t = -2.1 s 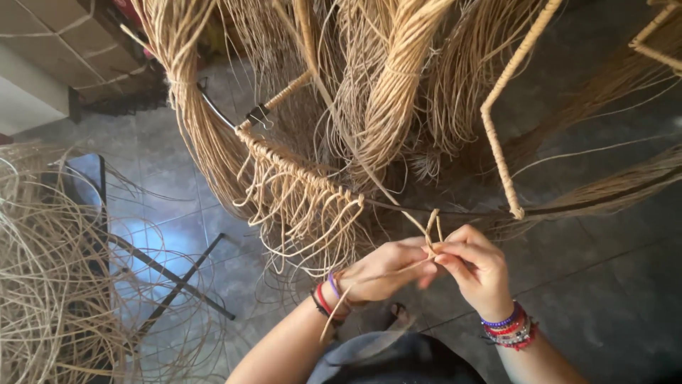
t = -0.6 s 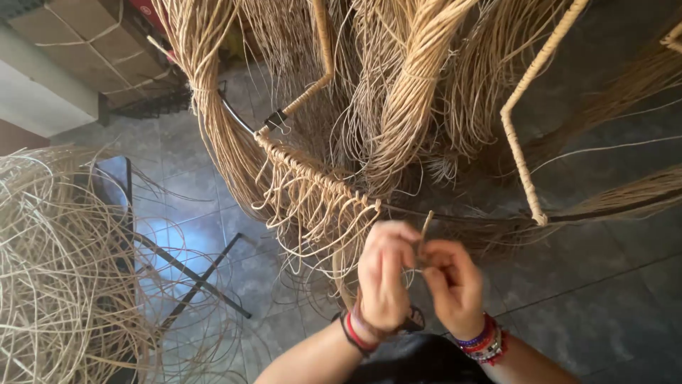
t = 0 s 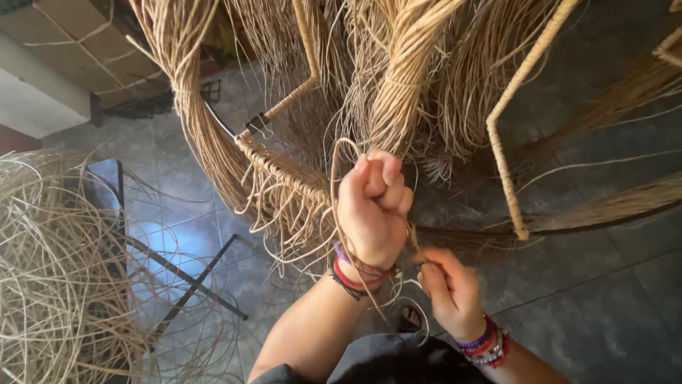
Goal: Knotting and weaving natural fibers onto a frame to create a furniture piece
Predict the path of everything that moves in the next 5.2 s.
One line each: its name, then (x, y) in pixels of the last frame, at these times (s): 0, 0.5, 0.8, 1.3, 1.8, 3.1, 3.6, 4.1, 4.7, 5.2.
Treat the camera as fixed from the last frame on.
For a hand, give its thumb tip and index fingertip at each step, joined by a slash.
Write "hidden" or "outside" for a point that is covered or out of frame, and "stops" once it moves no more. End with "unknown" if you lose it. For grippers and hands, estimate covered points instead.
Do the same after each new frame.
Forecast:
tan fiber strand: (413, 237) (413, 221) (415, 226) (415, 222) (395, 226) hidden hidden hidden hidden hidden
tan fiber strand: hidden hidden hidden hidden hidden hidden (35, 321) (91, 326) (123, 321) (164, 278)
left hand: (364, 160)/(370, 193) (357, 138)/(377, 170) (373, 242)/(391, 236) (382, 262)/(384, 290) (354, 258)/(364, 284) outside outside (10, 340)/(34, 333) (89, 315)/(122, 288) (190, 310)/(201, 302)
right hand: (429, 264)/(416, 256) (430, 264)/(420, 257) (427, 277)/(412, 267) (430, 249)/(432, 233) (430, 216)/(445, 215) (35, 383)/(4, 378) (55, 329)/(43, 329) (59, 303)/(50, 307) (74, 335)/(70, 342) (139, 304)/(141, 312)

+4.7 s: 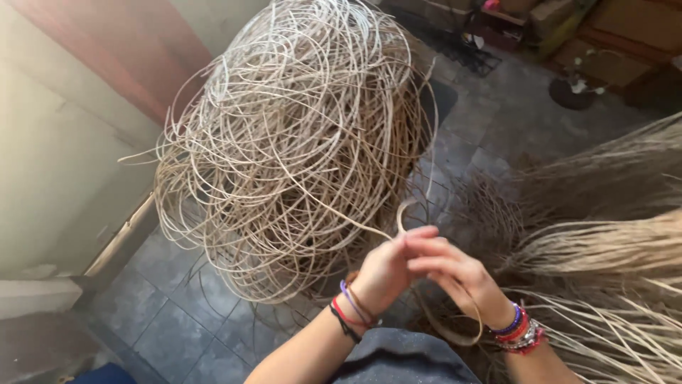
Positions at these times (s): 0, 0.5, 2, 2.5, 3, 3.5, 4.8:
tan fiber strand: (413, 261) (451, 250) (433, 221) (453, 250) (464, 257) (469, 280) outside
left hand: (404, 235)/(429, 232) (479, 316)/(473, 307) (452, 267)/(458, 261) (417, 219)/(432, 227) (413, 204)/(421, 213) (455, 248)/(470, 252) (527, 378)/(541, 380)
right hand: (434, 272)/(411, 263) (448, 270)/(436, 271) (444, 223)/(429, 239) (475, 259)/(452, 266) (493, 281)/(469, 281) (480, 294)/(460, 285) outside

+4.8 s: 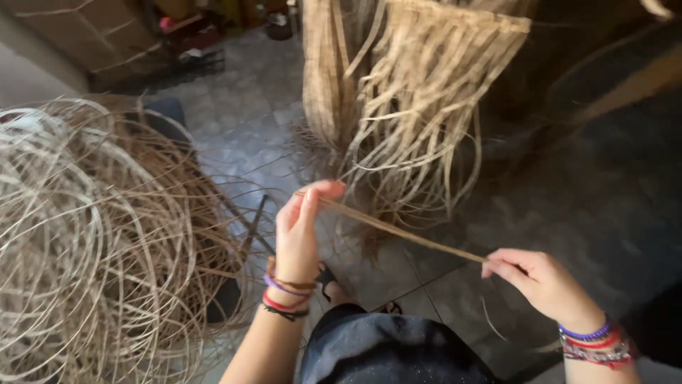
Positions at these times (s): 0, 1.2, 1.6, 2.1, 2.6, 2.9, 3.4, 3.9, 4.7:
tan fiber strand: (410, 237) (484, 245) (495, 231) (497, 174) (509, 153) (521, 136) (541, 115) (565, 14) (590, 58)
left hand: (310, 192)/(324, 184) (426, 247)/(421, 252) (494, 244)/(473, 238) (505, 188)/(491, 177) (519, 166)/(501, 158) (496, 140)/(481, 145) (519, 122)/(512, 134) (547, 92)/(552, 57) (607, 40)/(596, 47)
right hand: (492, 264)/(483, 278) (537, 258)/(526, 263) (503, 235)/(497, 240) (498, 185)/(495, 188) (515, 164)/(521, 169) (552, 146)/(558, 146) (575, 114)/(582, 116) (583, 20)/(579, 16) (578, 87)/(600, 88)

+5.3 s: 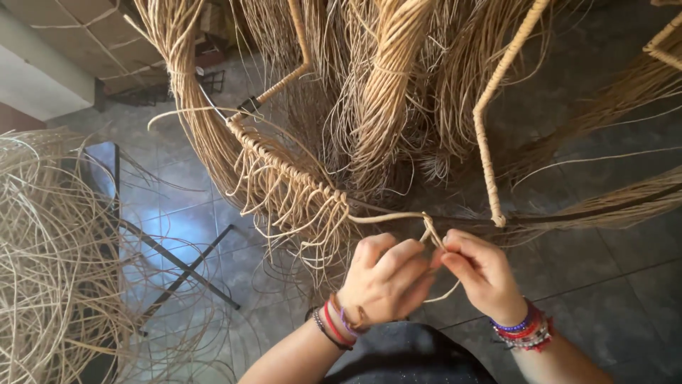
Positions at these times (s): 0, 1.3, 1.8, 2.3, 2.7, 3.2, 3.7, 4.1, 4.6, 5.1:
tan fiber strand: (429, 226) (421, 235) (424, 243) (417, 245) (417, 242) (412, 244) (418, 242) (390, 227) stops
left hand: (431, 277)/(428, 262) (426, 269)/(426, 285) (406, 312)/(405, 307) (409, 279)/(407, 290) (399, 288)/(387, 294) (403, 274)/(405, 284) (357, 285)/(355, 293) (360, 265)/(379, 242) (354, 191)/(359, 225) (343, 155)/(345, 189)
right hand: (444, 253)/(435, 267) (425, 252)/(419, 243) (422, 250)/(416, 241) (416, 251)/(412, 244) (423, 253)/(416, 237) (417, 256)/(408, 240) (420, 245)/(415, 234) (391, 247)/(388, 244) (401, 250)/(394, 244) (404, 254)/(398, 248)

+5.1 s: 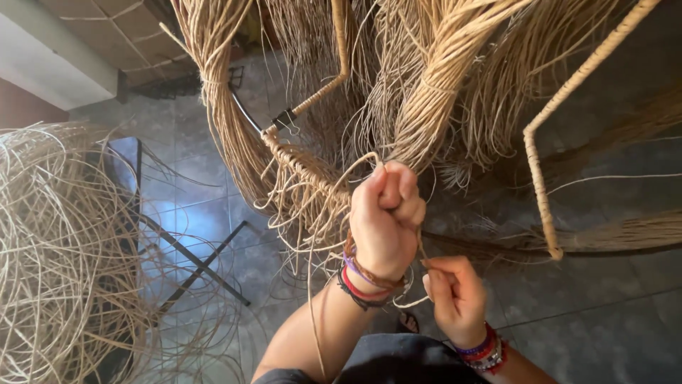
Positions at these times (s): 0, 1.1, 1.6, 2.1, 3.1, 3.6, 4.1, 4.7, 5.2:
tan fiber strand: (420, 243) (404, 232) (399, 242) (374, 234) hidden hidden hidden hidden hidden
tan fiber strand: hidden hidden hidden hidden hidden hidden (87, 228) (45, 309) (105, 276)
left hand: (382, 170)/(382, 206) (363, 271)/(391, 292) (384, 271)/(377, 304) (359, 254)/(367, 276) (53, 323)/(68, 311) (1, 345)/outside (21, 337)/(28, 325) (54, 283)/(90, 266) (120, 281)/(124, 290)
right hand: (434, 272)/(428, 265) (424, 282)/(410, 276) (440, 239)/(445, 224) (433, 227)/(447, 226) (116, 351)/(99, 339) (40, 323)/(11, 317) (98, 246)/(93, 237) (49, 306)/(58, 302) (141, 276)/(138, 262)

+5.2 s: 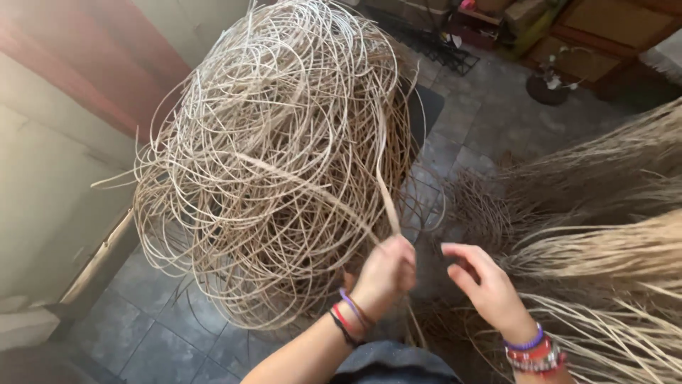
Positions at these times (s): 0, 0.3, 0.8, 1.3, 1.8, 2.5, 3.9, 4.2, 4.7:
tan fiber strand: (394, 233) (436, 254) (431, 262) (427, 275) (426, 242) (431, 269) outside outside outside
left hand: (406, 249)/(407, 261) (467, 306)/(458, 266) (472, 288)/(484, 305) (369, 230)/(391, 244) (397, 269)/(415, 253) (461, 326)/(466, 313) outside outside outside
right hand: (446, 271)/(440, 250) (443, 267)/(437, 277) (450, 291)/(442, 253) (468, 297)/(461, 301) (437, 255)/(427, 268) (444, 282)/(428, 289) outside outside outside

